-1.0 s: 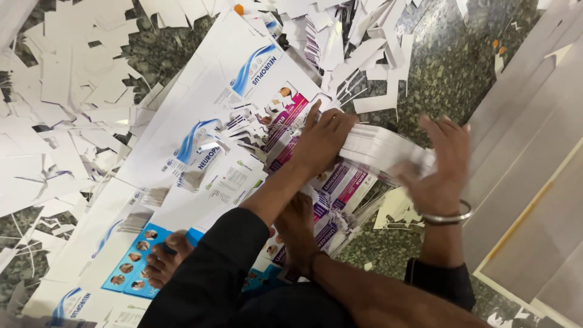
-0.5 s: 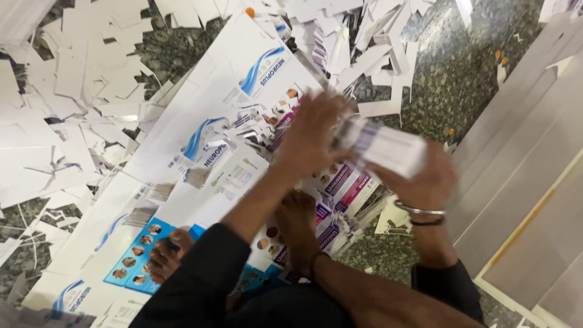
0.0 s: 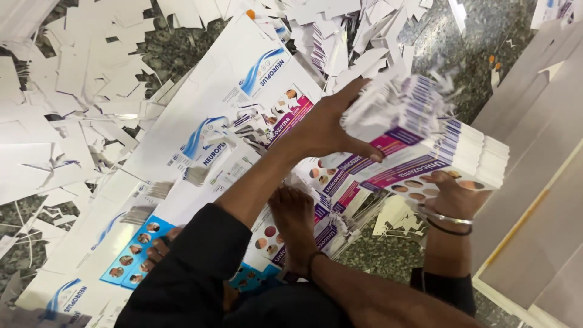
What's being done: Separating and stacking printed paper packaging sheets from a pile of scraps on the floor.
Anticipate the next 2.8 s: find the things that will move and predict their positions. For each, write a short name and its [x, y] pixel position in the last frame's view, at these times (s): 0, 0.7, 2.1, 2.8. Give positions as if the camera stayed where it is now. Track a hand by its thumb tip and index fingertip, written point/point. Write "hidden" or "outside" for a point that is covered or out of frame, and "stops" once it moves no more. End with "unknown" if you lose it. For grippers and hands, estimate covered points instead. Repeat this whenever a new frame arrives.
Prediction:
stack of purple and white printed carton blanks: [424, 146] [360, 147] [336, 148] [340, 137]
left hand: [377, 162]/[374, 78] [341, 134]/[345, 109] outside [298, 137]/[300, 133]
right hand: [278, 211]/[274, 189] [342, 160]/[396, 122] [336, 162]/[376, 151] [336, 152]/[370, 139]

